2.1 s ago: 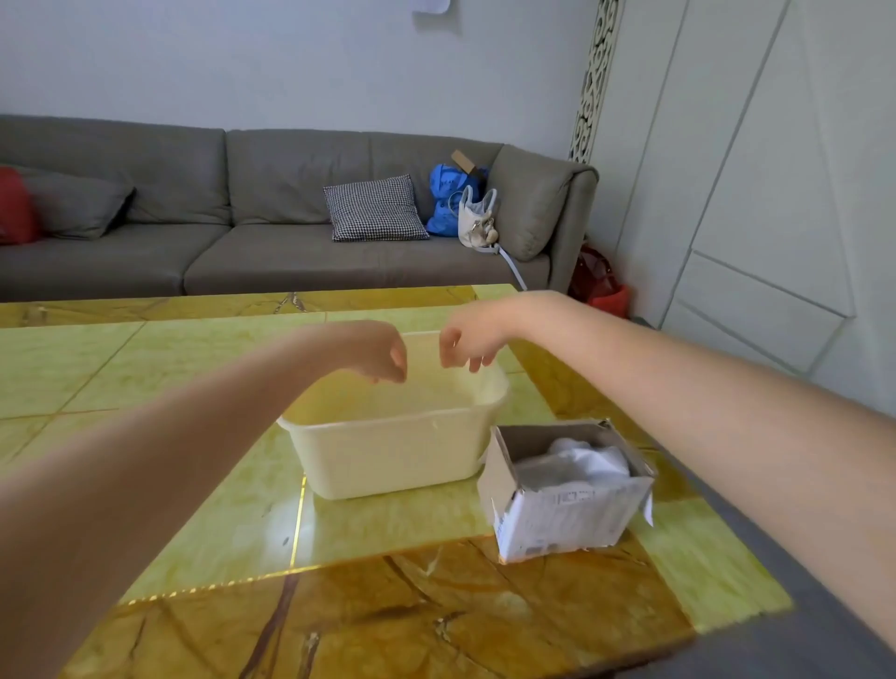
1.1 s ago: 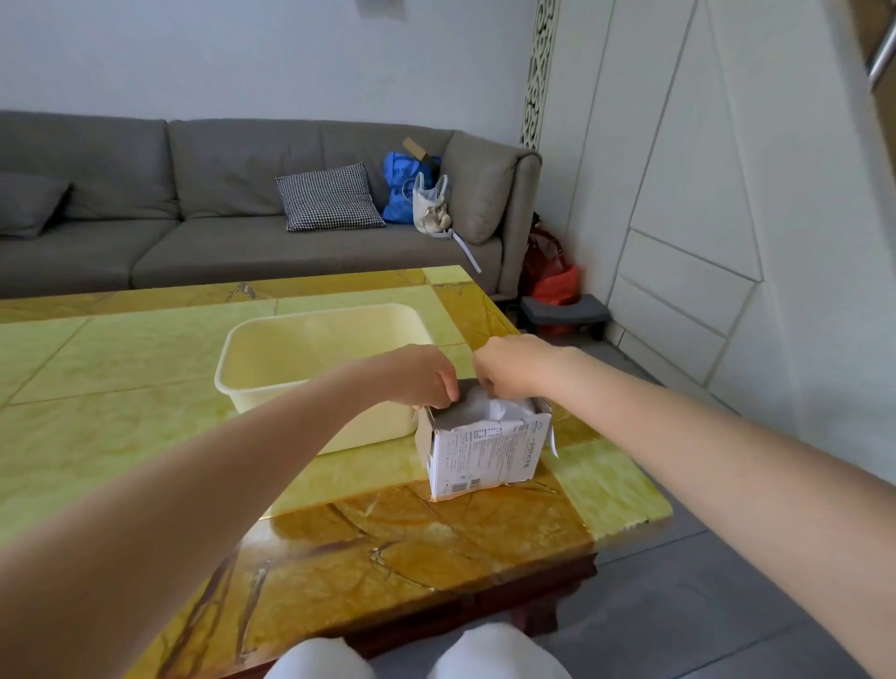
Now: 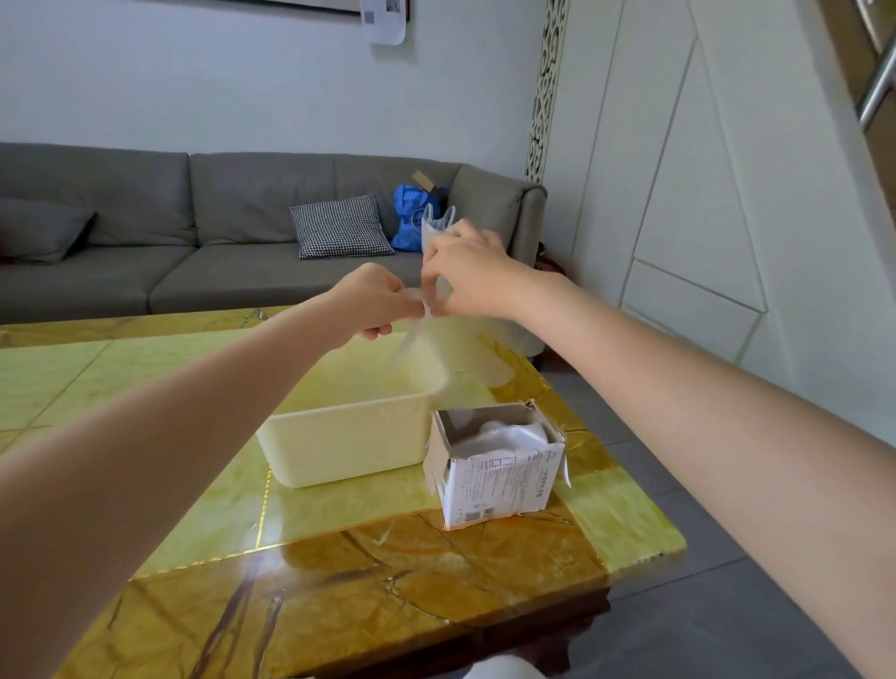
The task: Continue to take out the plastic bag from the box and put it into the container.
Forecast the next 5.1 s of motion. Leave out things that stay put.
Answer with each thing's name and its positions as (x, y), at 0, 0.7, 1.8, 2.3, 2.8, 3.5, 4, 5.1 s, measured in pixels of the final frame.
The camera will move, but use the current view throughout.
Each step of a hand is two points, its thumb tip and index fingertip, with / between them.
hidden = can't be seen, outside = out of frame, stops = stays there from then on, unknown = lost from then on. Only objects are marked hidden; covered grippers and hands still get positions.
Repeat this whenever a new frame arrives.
clear plastic glove: (459, 343) (392, 319) (379, 399) (381, 397) (360, 400) hidden hidden hidden
clear plastic glove: hidden hidden hidden hidden hidden (486, 436) (498, 398) (489, 370)
left hand: (419, 310)/(409, 318) (344, 297)/(337, 307) (346, 386)/(358, 391) (343, 406)/(356, 406) (325, 408)/(324, 410) (461, 421)/(468, 429) (491, 437)/(480, 392) (455, 315)/(454, 318)
right hand: (422, 303)/(421, 295) (423, 239)/(415, 243) (405, 400)/(391, 385) (378, 387)/(377, 377) (380, 408)/(386, 404) (504, 434)/(504, 428) (501, 348)/(505, 362) (455, 301)/(444, 304)

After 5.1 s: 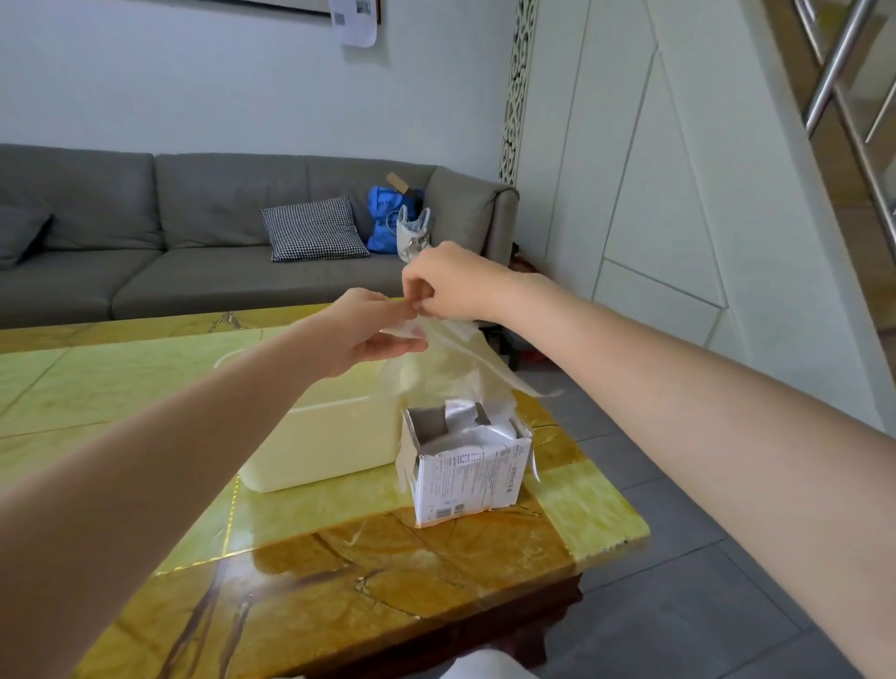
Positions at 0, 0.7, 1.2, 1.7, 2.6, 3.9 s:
clear plastic glove: (455, 367) (333, 302) (320, 375) (339, 401) (328, 410) hidden
left hand: (420, 313)/(419, 316) (286, 286)/(280, 299) (296, 359)/(300, 331) (296, 419)/(306, 414) (302, 426)/(303, 425) (427, 434)/(431, 421)
right hand: (420, 299)/(410, 302) (396, 232)/(385, 225) (372, 367)/(357, 362) (386, 375)/(379, 382) (353, 423)/(344, 427) (472, 385)/(467, 397)

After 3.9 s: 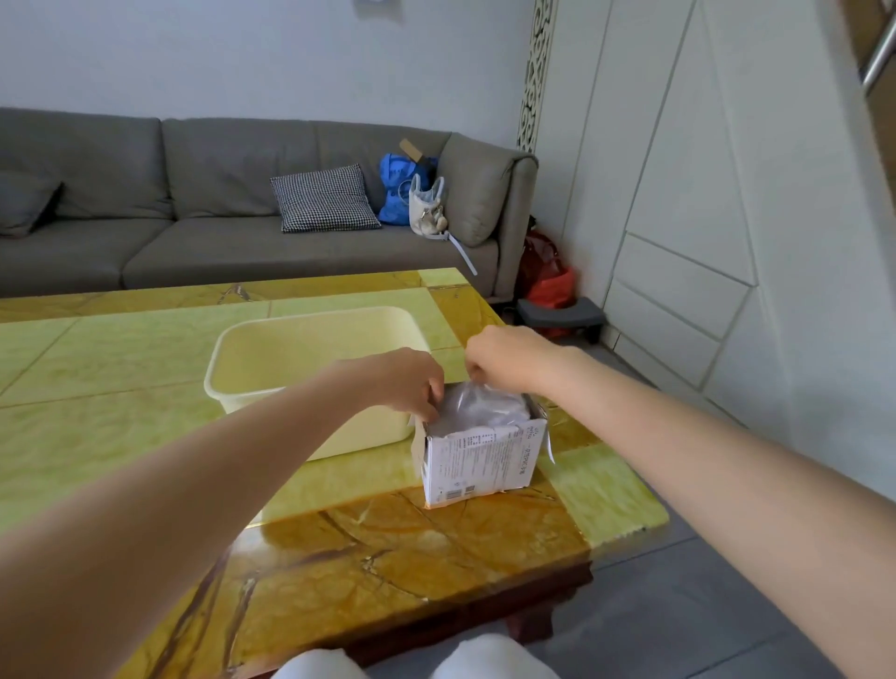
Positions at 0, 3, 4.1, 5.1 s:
clear plastic glove: (476, 405) (350, 375) hidden hidden
clear plastic glove: hidden hidden (462, 318) (422, 291)
left hand: (438, 414)/(443, 400) (317, 390)/(319, 398) (456, 360)/(433, 330) (422, 293)/(407, 297)
right hand: (487, 363)/(481, 376) (377, 366)/(385, 367) (496, 268)/(491, 288) (478, 236)/(457, 276)

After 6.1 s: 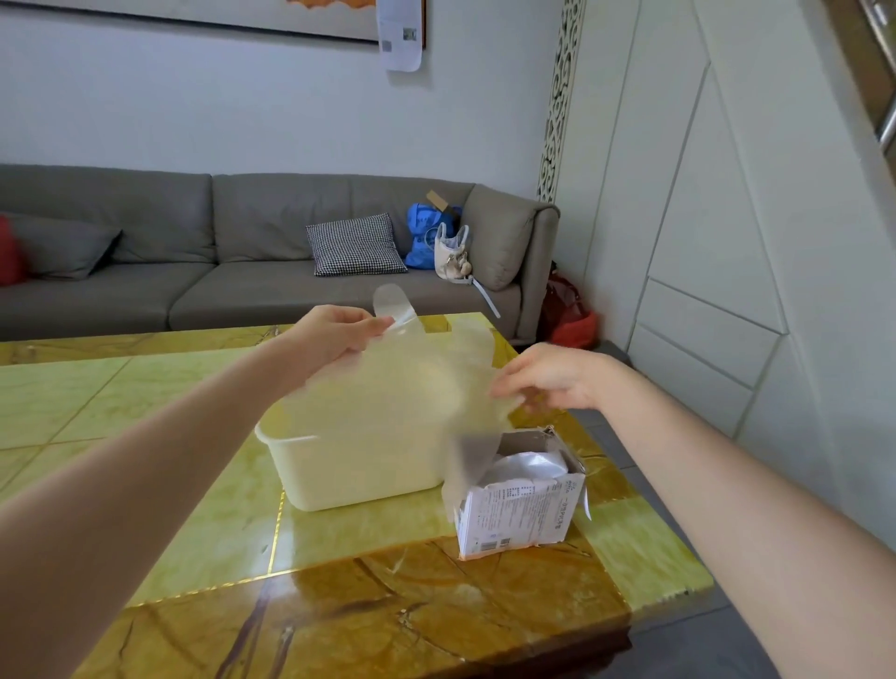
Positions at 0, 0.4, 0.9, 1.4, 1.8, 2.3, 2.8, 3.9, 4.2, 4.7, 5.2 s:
clear plastic glove: (427, 378) (417, 350) (350, 322) (380, 405) (396, 411) (371, 427) hidden hidden hidden hidden hidden
clear plastic glove: hidden hidden hidden hidden hidden hidden hidden (505, 435) (510, 436) (502, 429) (515, 418)
left hand: (395, 318)/(378, 340) (334, 330)/(335, 353) (335, 336)/(332, 342) (370, 414)/(379, 405) (354, 428)/(376, 437) (325, 452)/(325, 454) (384, 374)/(401, 387) (506, 464)/(482, 421) (483, 433)/(473, 423) (487, 400)/(468, 406) (471, 438)/(466, 429)
right hand: (490, 398)/(487, 394) (503, 288)/(495, 290) (382, 241)/(379, 249) (422, 351)/(408, 322) (407, 357)/(401, 347) (407, 443)/(412, 443) (457, 388)/(459, 397) (520, 393)/(509, 406) (535, 399)/(511, 411) (492, 420)/(489, 415) (490, 414)/(519, 387)

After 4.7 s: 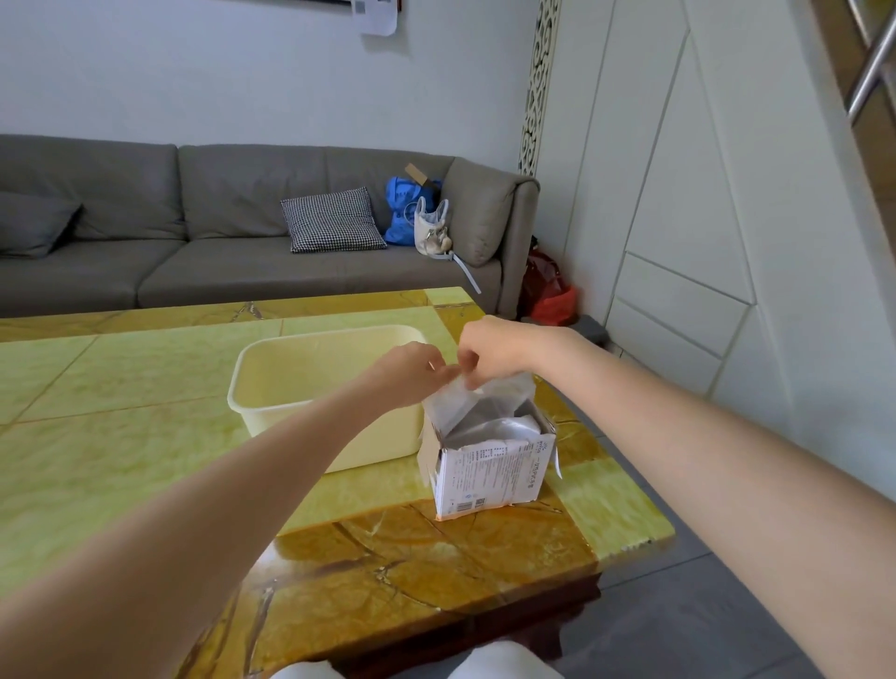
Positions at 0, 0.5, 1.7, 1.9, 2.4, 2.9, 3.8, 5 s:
clear plastic glove: (476, 393) (488, 382) (389, 273) (337, 263) (329, 321) (338, 354) (365, 378) hidden
left hand: (460, 366)/(442, 373) (445, 403)/(441, 395) (367, 278)/(364, 299) (312, 282)/(346, 331) (281, 348)/(278, 348) (285, 357)/(292, 358) (319, 420)/(338, 422) (390, 349)/(408, 360)
right hand: (466, 386)/(463, 381) (463, 379)/(490, 351) (398, 192)/(382, 231) (346, 199)/(325, 225) (405, 311)/(395, 316) (366, 347)/(369, 345) (407, 386)/(410, 383) (435, 352)/(429, 360)

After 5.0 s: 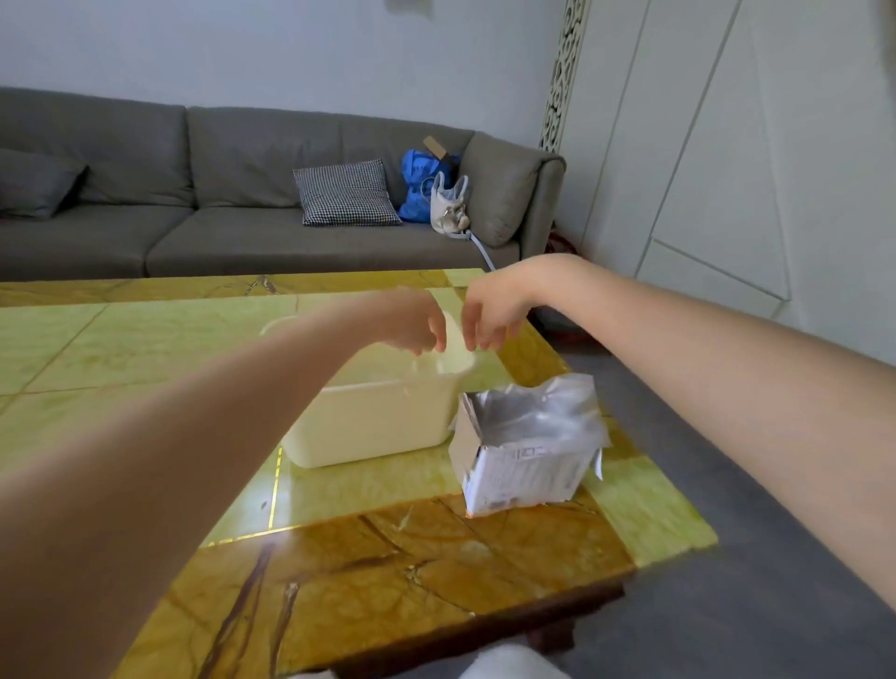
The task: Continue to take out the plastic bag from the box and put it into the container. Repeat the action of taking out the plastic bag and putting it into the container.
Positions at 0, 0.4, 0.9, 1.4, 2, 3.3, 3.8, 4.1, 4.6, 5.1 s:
clear plastic glove: (546, 410) (545, 413) (509, 355) (526, 313) (499, 323) (407, 374) (385, 389) hidden hidden hidden
left hand: (428, 335)/(445, 347) (520, 400)/(530, 366) (512, 337)/(497, 342) (495, 328)/(481, 295) (438, 327)/(434, 333) (351, 391)/(373, 392) (342, 395)/(352, 403) (344, 373)/(348, 379) (494, 386)/(505, 397) (496, 423)/(503, 421)
right hand: (476, 340)/(468, 348) (564, 408)/(568, 380) (515, 315)/(544, 303) (527, 264)/(518, 268) (504, 226)/(504, 235) (440, 333)/(420, 333) (410, 385)/(418, 391) (418, 371)/(424, 375) (542, 421)/(545, 412) (545, 411)/(536, 404)

